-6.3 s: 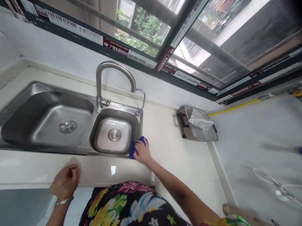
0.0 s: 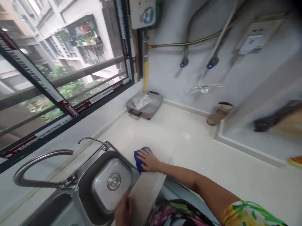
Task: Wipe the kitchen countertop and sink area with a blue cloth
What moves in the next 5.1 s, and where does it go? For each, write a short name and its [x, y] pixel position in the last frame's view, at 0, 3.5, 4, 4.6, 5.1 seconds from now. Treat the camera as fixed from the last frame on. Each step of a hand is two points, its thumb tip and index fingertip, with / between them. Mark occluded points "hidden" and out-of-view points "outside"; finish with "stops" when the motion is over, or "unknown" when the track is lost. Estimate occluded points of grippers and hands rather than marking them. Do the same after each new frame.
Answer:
blue cloth: [142, 159] [167, 106] [166, 106] [158, 117] [147, 126]
right hand: [142, 166]/[137, 157] [163, 106]/[165, 103] [162, 106]/[163, 103] [154, 118]/[155, 114] [145, 130]/[143, 124]

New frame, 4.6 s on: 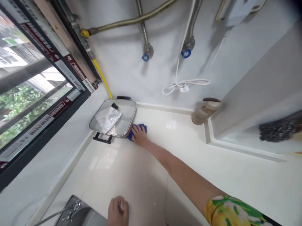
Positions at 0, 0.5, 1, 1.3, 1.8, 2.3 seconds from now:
blue cloth: [137, 132] [126, 153] [104, 146] [97, 144] [106, 164] [147, 181]
right hand: [132, 136]/[131, 129] [123, 160]/[119, 151] [105, 149]/[101, 142] [97, 147]/[95, 139] [103, 172]/[99, 162] [145, 190]/[138, 175]

